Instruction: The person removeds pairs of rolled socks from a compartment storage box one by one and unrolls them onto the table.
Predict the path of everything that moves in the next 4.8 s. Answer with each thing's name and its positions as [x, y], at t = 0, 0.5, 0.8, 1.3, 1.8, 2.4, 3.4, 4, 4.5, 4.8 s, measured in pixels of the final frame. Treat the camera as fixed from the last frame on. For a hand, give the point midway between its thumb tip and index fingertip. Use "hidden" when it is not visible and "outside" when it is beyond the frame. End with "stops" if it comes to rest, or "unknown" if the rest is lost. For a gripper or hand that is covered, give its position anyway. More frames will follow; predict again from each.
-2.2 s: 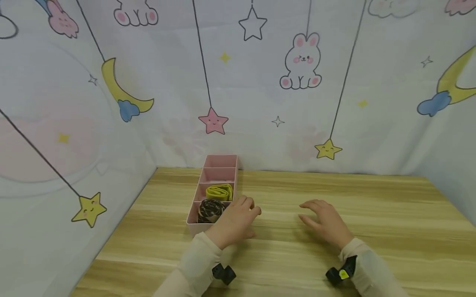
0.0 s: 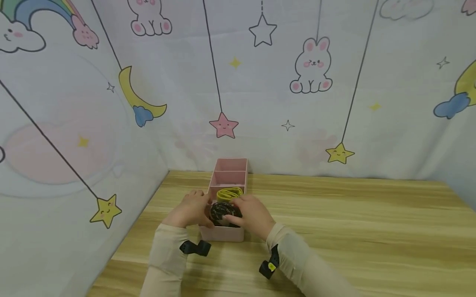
brown argyle sock: [223, 213] [221, 212] [221, 213] [221, 213] [224, 210] [233, 212] [256, 213] [276, 221] [285, 231] [290, 230]
brown argyle sock: [223, 213] [221, 212] [221, 213] [221, 213] [224, 210] [233, 212] [256, 213] [276, 221] [285, 231] [290, 230]
left hand: [209, 214] [209, 216] [208, 216] [209, 215] [210, 215] [211, 215] [224, 205] [239, 209] [254, 217] [264, 224]
right hand: [223, 210] [220, 212] [220, 212] [221, 210] [223, 204] [227, 198] [255, 196] [271, 208] [280, 218] [284, 217]

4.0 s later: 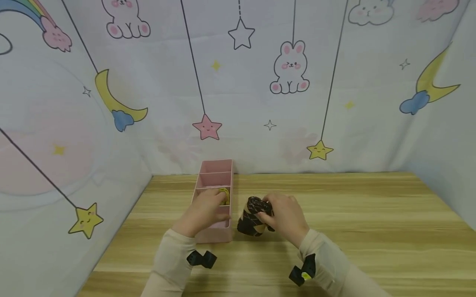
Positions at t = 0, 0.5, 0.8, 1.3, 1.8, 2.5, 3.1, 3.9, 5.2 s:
brown argyle sock: [254, 217] [264, 227] [268, 226] [278, 223] [282, 224] [285, 226] [282, 227] [279, 225] [279, 223]
brown argyle sock: [254, 217] [264, 227] [268, 226] [278, 223] [282, 224] [285, 226] [282, 227] [279, 225] [279, 223]
left hand: [225, 209] [240, 216] [249, 222] [264, 228] [269, 227] [271, 224] [268, 224] [268, 234] [270, 239]
right hand: [256, 207] [265, 216] [269, 214] [277, 212] [283, 217] [287, 217] [278, 220] [277, 220] [277, 211]

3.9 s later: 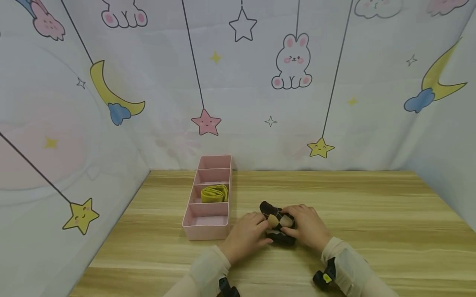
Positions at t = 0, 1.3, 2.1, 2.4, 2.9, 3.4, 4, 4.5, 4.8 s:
right hand: [276, 219] [276, 209] [277, 200] [277, 198] [276, 203] [277, 203] [278, 200] [281, 195] [282, 189]

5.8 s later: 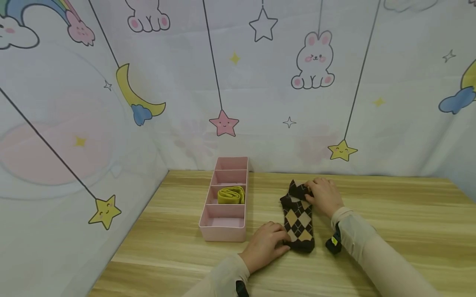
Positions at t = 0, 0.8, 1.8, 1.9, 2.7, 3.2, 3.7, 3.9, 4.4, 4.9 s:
right hand: [300, 190] [299, 190] [304, 190] [305, 189] [308, 179] stops

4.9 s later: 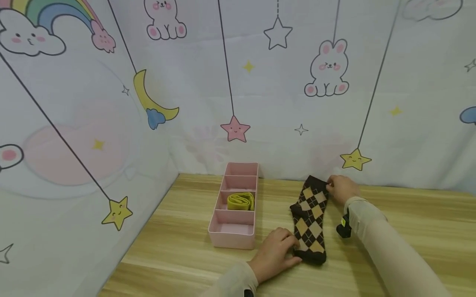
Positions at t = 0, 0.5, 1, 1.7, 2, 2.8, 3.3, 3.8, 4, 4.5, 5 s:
brown argyle sock: [309, 220] [308, 220] [308, 222] [309, 222] [309, 221] [304, 216] [291, 217] [281, 222] [280, 225] [281, 227] [282, 239]
left hand: [295, 252] [294, 251] [294, 252] [294, 251] [294, 248] [291, 242] [278, 244] [267, 248] [266, 251] [269, 256] [261, 238]
right hand: [321, 184] [319, 189] [318, 189] [319, 188] [319, 187] [309, 179] [297, 181] [290, 186] [290, 188] [291, 190] [287, 184]

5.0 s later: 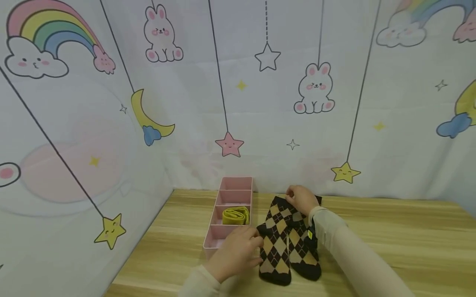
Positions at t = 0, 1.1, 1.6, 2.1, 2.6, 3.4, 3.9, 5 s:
rolled yellow socks: [236, 216] [236, 216] [235, 215] [235, 215] [239, 210] [251, 203] [266, 205] [297, 221]
left hand: [256, 251] [225, 236] [224, 237] [223, 237] [220, 237] [233, 232] [248, 233] [266, 238]
right hand: [281, 196] [235, 210] [234, 213] [234, 210] [238, 203] [251, 197] [266, 198] [297, 213]

